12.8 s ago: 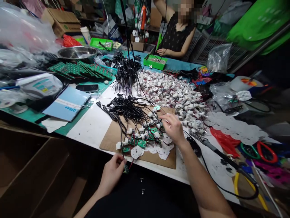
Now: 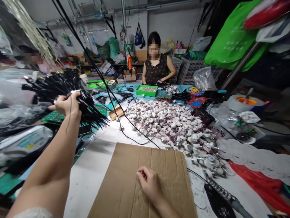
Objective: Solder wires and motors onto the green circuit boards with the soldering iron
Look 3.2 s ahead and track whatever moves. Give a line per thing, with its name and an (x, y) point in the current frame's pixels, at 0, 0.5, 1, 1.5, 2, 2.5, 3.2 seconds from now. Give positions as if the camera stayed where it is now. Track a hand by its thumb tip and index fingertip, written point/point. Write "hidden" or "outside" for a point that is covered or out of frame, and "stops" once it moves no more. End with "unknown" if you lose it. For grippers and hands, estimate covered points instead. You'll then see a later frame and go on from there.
bundle of black cables: hidden hidden (95, 135) (102, 135) (100, 136) (106, 135) (111, 132)
right hand: (138, 172)/(137, 176) (140, 140)/(138, 143) (113, 129)/(114, 125) (141, 129)/(140, 129) (163, 133)/(162, 132) (122, 123)/(123, 122) (158, 122)/(158, 120)

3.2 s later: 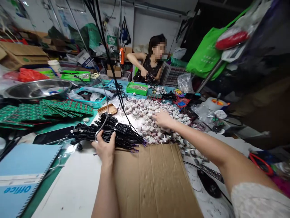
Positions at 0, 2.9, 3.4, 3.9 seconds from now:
left hand: (114, 133)/(102, 130) (114, 132)/(107, 131) (114, 134)/(107, 132) (110, 124)/(111, 125)
right hand: (155, 120)/(154, 118) (268, 199)/(263, 191) (248, 198)/(222, 171) unknown

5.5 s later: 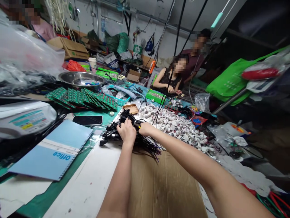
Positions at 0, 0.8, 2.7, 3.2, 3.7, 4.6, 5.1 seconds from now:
yellow-handled cutters: (139, 127) (140, 127) (141, 130) (100, 172) (142, 132) (143, 129) (144, 128)
left hand: (130, 125)/(131, 121) (132, 123)/(132, 123) (134, 125)/(136, 127) unknown
right hand: (138, 130)/(140, 127) (140, 131)/(138, 128) (142, 135)/(141, 132) (112, 166)/(101, 166) (133, 130)/(134, 130) (133, 128)/(139, 128) (140, 131)/(140, 127)

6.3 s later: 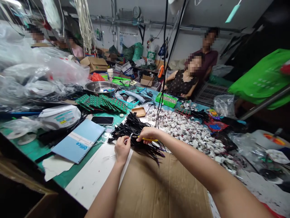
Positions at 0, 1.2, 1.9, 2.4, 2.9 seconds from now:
yellow-handled cutters: (146, 139) (138, 140) (139, 142) (142, 144) (136, 142)
right hand: (135, 142)/(140, 140) (141, 144)/(137, 140) (140, 147)/(139, 142) (135, 146)/(137, 144) (139, 147)/(135, 144)

